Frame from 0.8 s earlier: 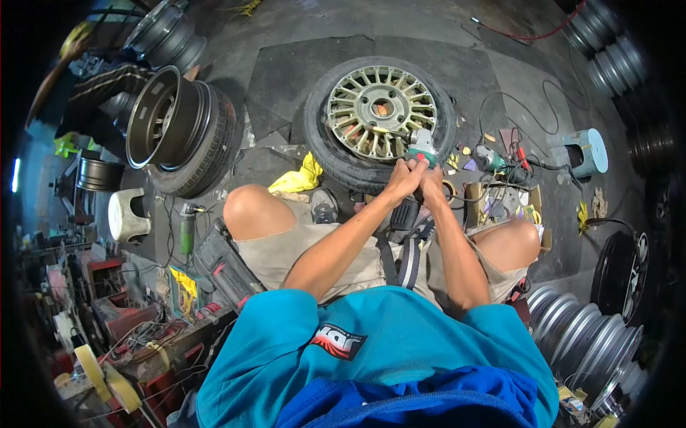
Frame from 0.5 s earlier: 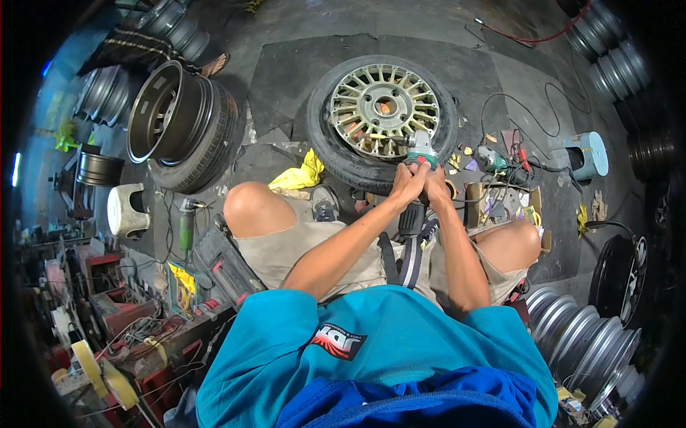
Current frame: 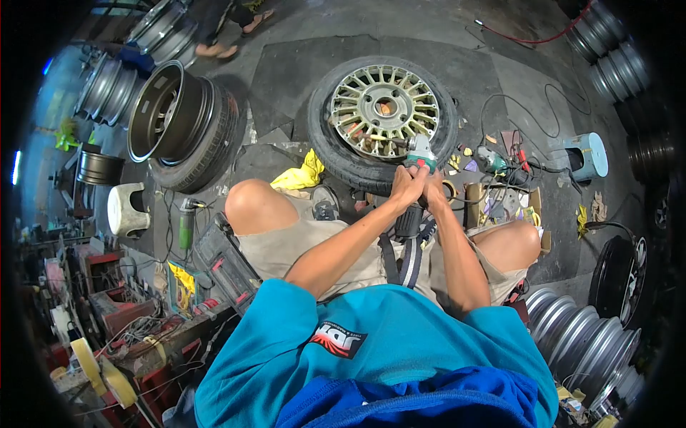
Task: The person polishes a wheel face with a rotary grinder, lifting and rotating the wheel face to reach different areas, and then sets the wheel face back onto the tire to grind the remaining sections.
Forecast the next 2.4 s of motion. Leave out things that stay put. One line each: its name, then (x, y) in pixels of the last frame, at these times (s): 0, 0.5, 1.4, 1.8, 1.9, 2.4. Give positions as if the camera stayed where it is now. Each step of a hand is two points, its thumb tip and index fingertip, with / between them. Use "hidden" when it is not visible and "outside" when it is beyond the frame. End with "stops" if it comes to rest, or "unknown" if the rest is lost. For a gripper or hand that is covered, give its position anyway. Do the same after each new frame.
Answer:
teal and silver cordless rotary grinder: (419, 163) (422, 159) (427, 180) (438, 177) stops
left hand: (427, 167)/(407, 173) (428, 163)/(409, 165) (431, 187)/(409, 181) (443, 181)/(421, 176) stops
right hand: (408, 167)/(421, 166) (407, 161)/(424, 161) (414, 179)/(417, 181) (426, 171)/(428, 173) (424, 173)/(427, 174) (429, 170)/(432, 172)

